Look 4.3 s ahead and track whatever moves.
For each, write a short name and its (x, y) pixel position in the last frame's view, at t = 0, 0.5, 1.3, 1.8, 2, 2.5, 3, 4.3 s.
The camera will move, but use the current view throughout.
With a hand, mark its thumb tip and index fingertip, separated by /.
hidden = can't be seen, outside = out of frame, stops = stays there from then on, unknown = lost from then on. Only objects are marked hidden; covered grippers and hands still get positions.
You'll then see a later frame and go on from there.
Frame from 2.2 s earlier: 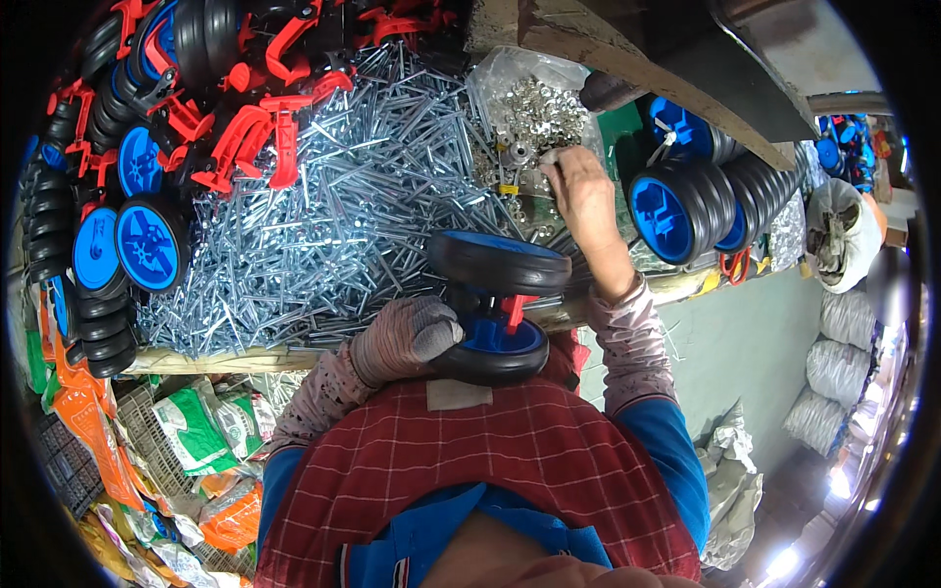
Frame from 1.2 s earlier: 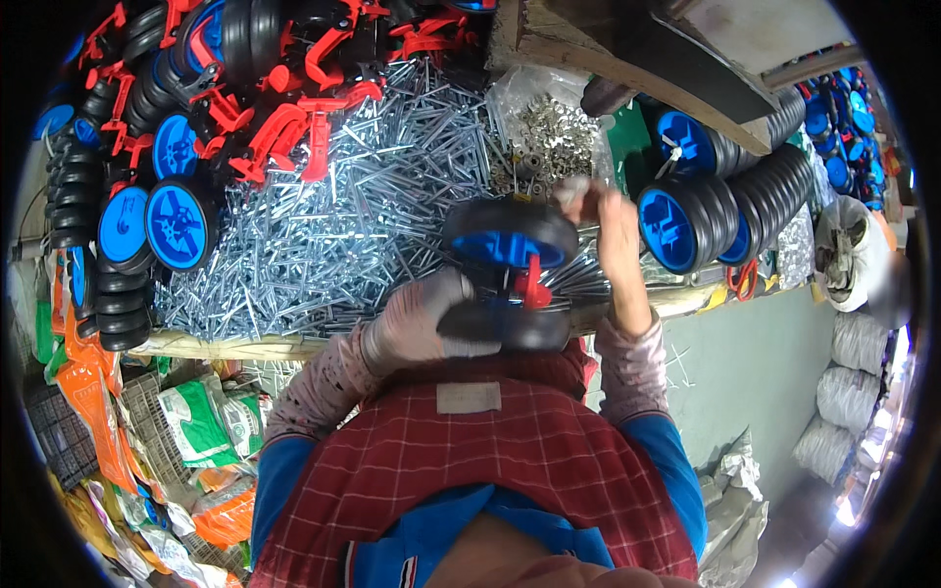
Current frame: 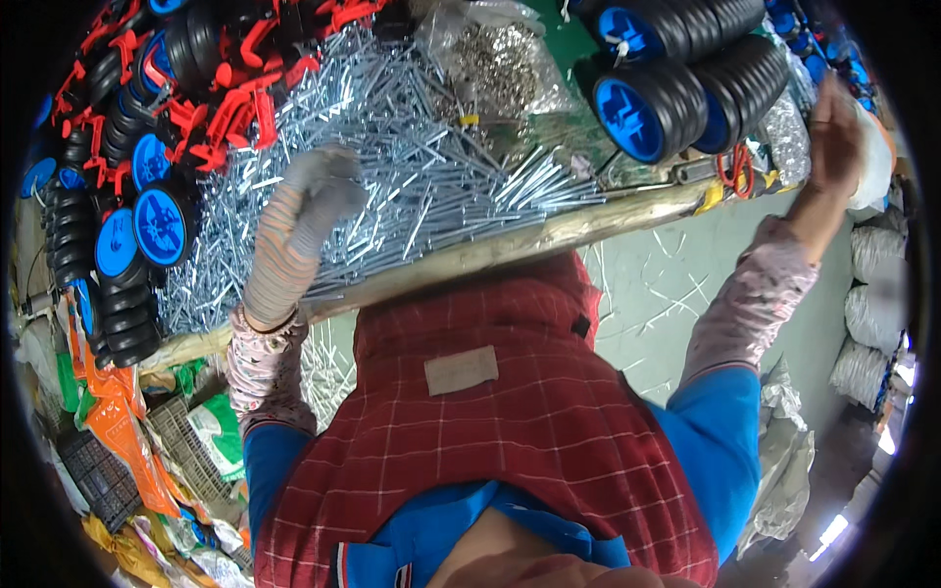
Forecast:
black wheel with blue hub: (631, 119) (623, 117) (404, 209) (355, 190) (341, 201) (362, 219) (411, 261) (475, 289)
black wheel with blue hub: (660, 110) (649, 96) (459, 188) (459, 188) (459, 188) (459, 188) (459, 188) (481, 176)
red and black brake bracket: hidden hidden hidden hidden hidden (268, 116) (388, 138) (476, 228)
steel axle pin: hidden hidden hidden (346, 186) (318, 177) (348, 182) (377, 188) (474, 240)
left hand: (339, 196)/(345, 168) (419, 251)/(426, 233) (422, 258)/(398, 239) (304, 219)/(304, 181) (279, 226)/(291, 189) (358, 259)/(294, 221) (353, 255)/(346, 269) (452, 285)/(465, 248)
right hand: (810, 90)/(792, 56) (658, 115)/(658, 76) (545, 167)/(541, 158) (381, 181)/(347, 169) (345, 184)/(302, 171) (274, 113)/(288, 117) (433, 129)/(416, 137) (510, 190)/(524, 146)

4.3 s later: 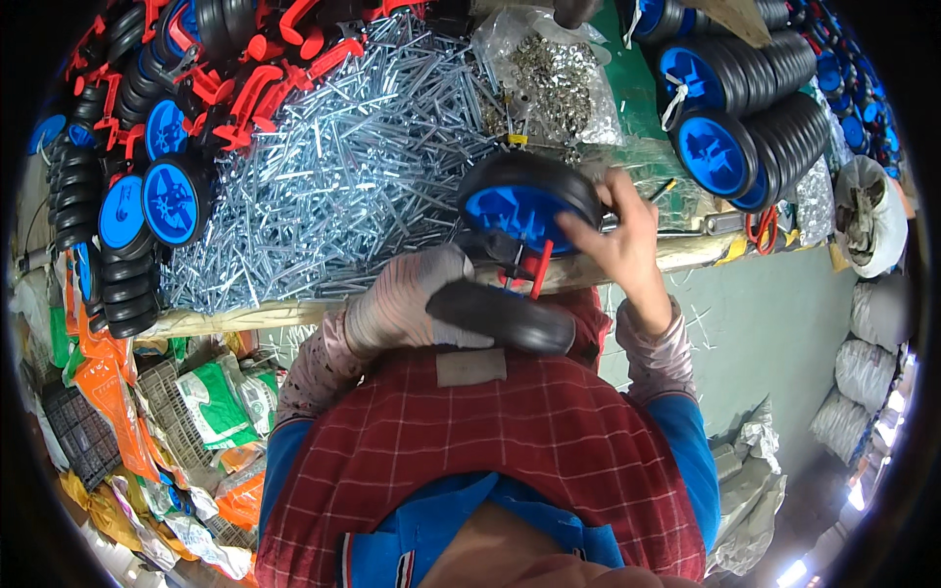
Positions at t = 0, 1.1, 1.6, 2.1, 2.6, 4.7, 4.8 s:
black wheel with blue hub: (501, 316) (504, 304) (521, 130) (530, 141) hidden hidden hidden
black wheel with blue hub: (529, 203) (515, 211) (547, 73) (558, 93) hidden hidden hidden
red and black brake bracket: (518, 260) (507, 253) (570, 153) (575, 176) hidden hidden hidden
black wheel with blue hub: (715, 154) (715, 154) (715, 154) (715, 154) (715, 154) (481, 256) (483, 261)
left hand: (484, 315)/(502, 277) (464, 301)/(472, 286) (521, 47)/(507, 47) (520, 86)/(523, 60) (412, 250)/(409, 210) (427, 272)/(406, 252) (426, 274)/(409, 262)
right hand: (558, 225)/(581, 183) (558, 103)/(555, 99) (562, 106)/(555, 100) (565, 121)/(558, 109) (782, 146)/(792, 129) (377, 12)/outside (403, 24)/(412, 4)

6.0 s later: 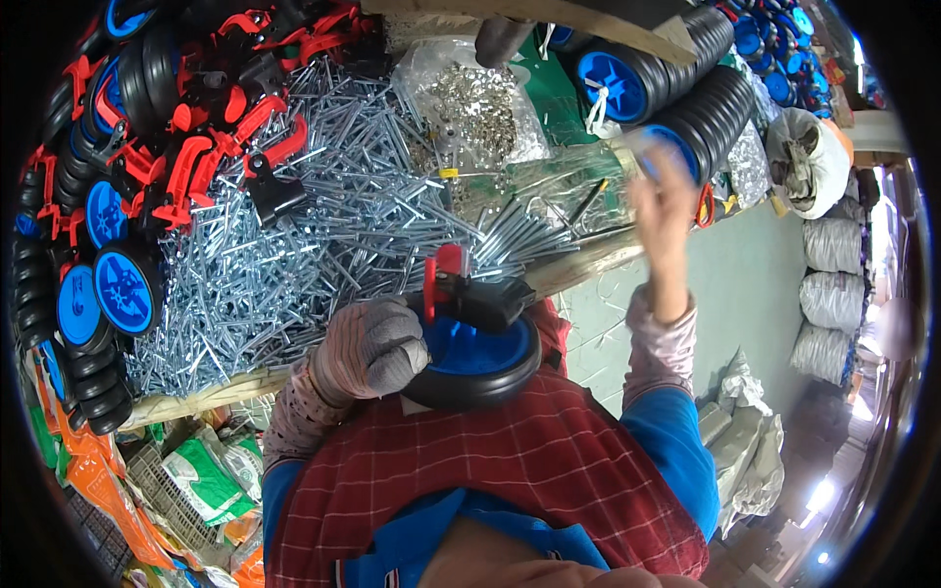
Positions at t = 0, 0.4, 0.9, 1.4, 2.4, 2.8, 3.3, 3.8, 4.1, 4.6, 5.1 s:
black wheel with blue hub: (470, 357) (498, 363) (498, 356) (487, 374) (471, 209) (466, 166) hidden hidden hidden hidden hidden
black wheel with blue hub: (669, 157) (585, 199) (511, 247) (484, 285) (476, 169) (479, 109) (626, 161) hidden hidden hidden hidden
red and black brake bracket: (470, 294) (500, 314) (498, 308) (482, 331) (446, 221) (434, 184) hidden hidden hidden hidden hidden
steel axle pin: hidden hidden (506, 293) (498, 253) (480, 173) hidden hidden hidden hidden hidden hidden
black wheel with blue hub: (126, 290) (126, 290) (126, 290) (126, 290) (126, 290) (126, 290) (126, 290) (127, 278) (117, 309) (229, 320) (269, 300)
left hand: (427, 361)/(419, 352) (470, 385)/(472, 351) (474, 374)/(470, 349) (445, 379)/(456, 368) (458, 182)/(428, 137) (453, 87)/(435, 88) (416, 282)/(388, 216) (170, 282)/(150, 284) (134, 315)/(120, 320) (214, 351)/(208, 309) (265, 324)/(258, 269)
right hand: (619, 197)/(629, 166) (619, 188)/(637, 185) (531, 268)/(554, 233) (501, 209)/(500, 190) (496, 151)/(490, 130) (497, 121)/(489, 109) (678, 138)/(662, 118) (499, 142)/(487, 127) (252, 235)/(249, 221) (277, 232)/(249, 206) (308, 265)/(286, 251)

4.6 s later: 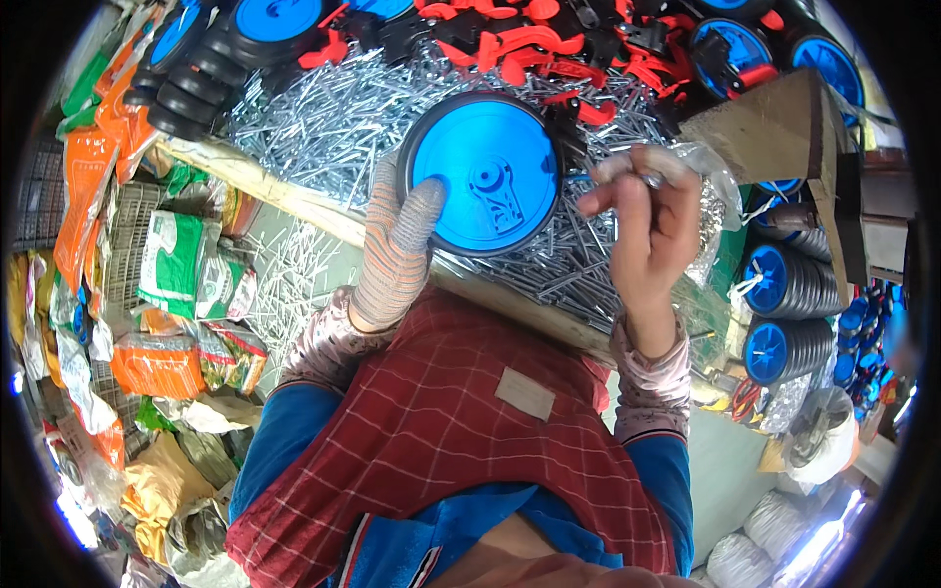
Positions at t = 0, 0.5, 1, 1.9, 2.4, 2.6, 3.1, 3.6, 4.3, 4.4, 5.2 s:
black wheel with blue hub: (481, 173) (546, 203) (576, 295) (531, 261) (512, 268) (531, 283) (540, 324) (580, 363) (603, 354) (603, 353) (658, 233)
red and black brake bracket: (573, 121) (573, 121) (614, 172) (541, 200) (517, 215) (530, 221) (555, 263) (594, 322) (597, 321) (600, 320) (674, 271)
steel axle pin: hidden (594, 213) (596, 232) (544, 171) (518, 205) (548, 199) hidden hidden hidden hidden hidden
black wheel with blue hub: hidden hidden hidden hidden (612, 21) (634, 103) (629, 162) (631, 283) (628, 293) (629, 292) (697, 205)
black wheel with blue hub: hidden hidden hidden hidden outside (630, 67) (644, 92) stops
left hand: (437, 179)/(437, 144) (511, 210)/(513, 166) (530, 244)/(529, 258) (467, 249)/(481, 224) (466, 282)/(463, 251) (480, 289)/(482, 264) (494, 293)/(490, 283) (573, 303)/(587, 313) (553, 334)/(576, 331) (553, 335)/(578, 329) (712, 205)/(709, 174)
right hand: (625, 176)/(627, 141) (601, 212)/(584, 185) (629, 203)/(655, 198) (628, 70)/(621, 36) (642, 38)/outside (666, 111)/(682, 85) (668, 173)/(684, 164) (640, 319)/(673, 285) (683, 219)/(686, 216) (682, 222)/(681, 225) (687, 233)/(674, 223)

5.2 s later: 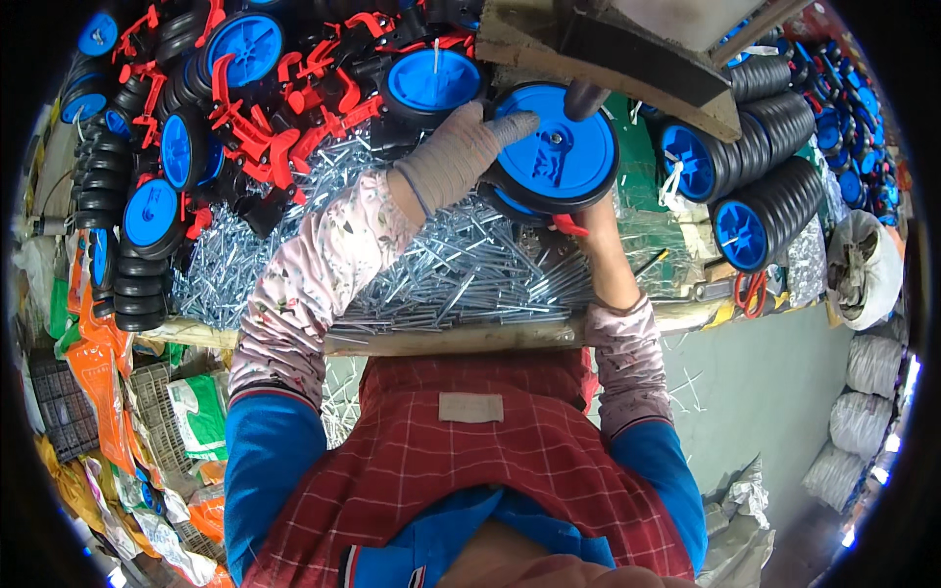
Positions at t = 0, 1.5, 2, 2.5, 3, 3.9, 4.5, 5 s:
black wheel with blue hub: (434, 84) (356, 319) (204, 393) (311, 293) (337, 276) (458, 354) (498, 327) (504, 363)
red and black brake bracket: hidden hidden hidden hidden hidden (475, 214) (544, 232) (554, 267)
steel axle pin: hidden hidden hidden hidden hidden (444, 285) (522, 274) (526, 300)
left hand: (536, 142)/(530, 110) (326, 369)/(321, 367) (203, 420)/(177, 414) (270, 356)/(258, 314) (313, 335)/(282, 292) (376, 322)/(389, 355) (465, 284)/(458, 309) (478, 355)/(460, 326)
right hand: (575, 173)/(559, 172) (349, 328)/(331, 302) (335, 307)/(321, 283) (339, 218)/(343, 207) (322, 326)/(286, 317) (511, 227)/(493, 218) (578, 244)/(554, 229) (587, 280)/(570, 256)

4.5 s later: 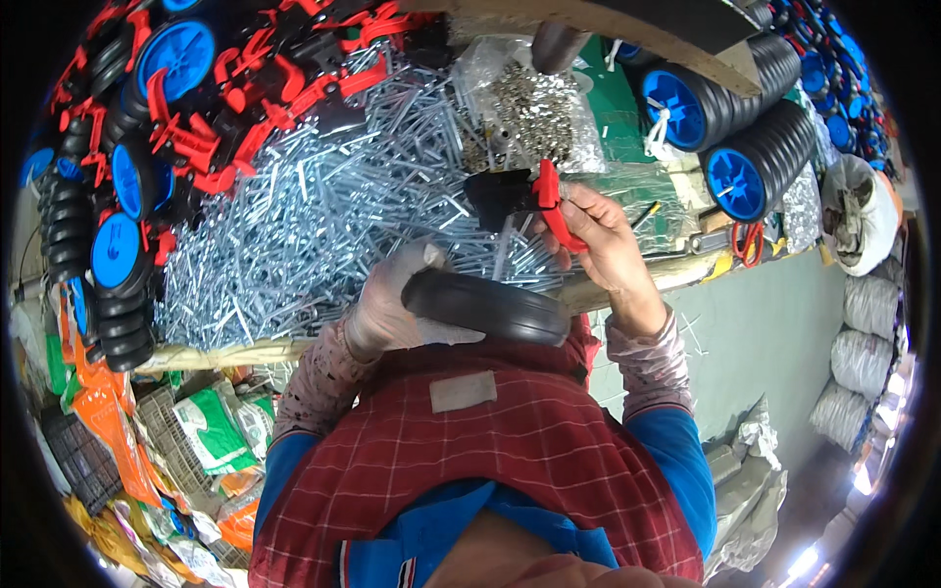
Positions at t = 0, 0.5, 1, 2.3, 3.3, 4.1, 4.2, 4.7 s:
black wheel with blue hub: (485, 306) (504, 341) (526, 355) (543, 368) (504, 357) (493, 338) (489, 323) (495, 166)
red and black brake bracket: (522, 198) (538, 235) (575, 251) (567, 321) (504, 313) (492, 289) (485, 270) (538, 195)
steel axle pin: (503, 250) (511, 276) (545, 290) (567, 293) hidden hidden hidden hidden
black wheel with blue hub: (735, 182) (735, 182) (735, 182) (591, 247) (517, 258) (496, 235) (482, 210) (524, 111)
left hand: (442, 270)/(438, 296) (466, 344)/(443, 315) (498, 364)/(493, 328) (501, 378)/(520, 345) (467, 356)/(472, 350) (453, 344)/(460, 329) (464, 334)/(456, 297) (501, 110)/(496, 72)
right hand: (561, 208)/(533, 193) (575, 246)/(553, 222) (606, 264)/(585, 252) (628, 245)/(632, 235) (552, 175)/(555, 164) (537, 137)/(528, 122) (553, 172)/(541, 158) (549, 128)/(528, 128)

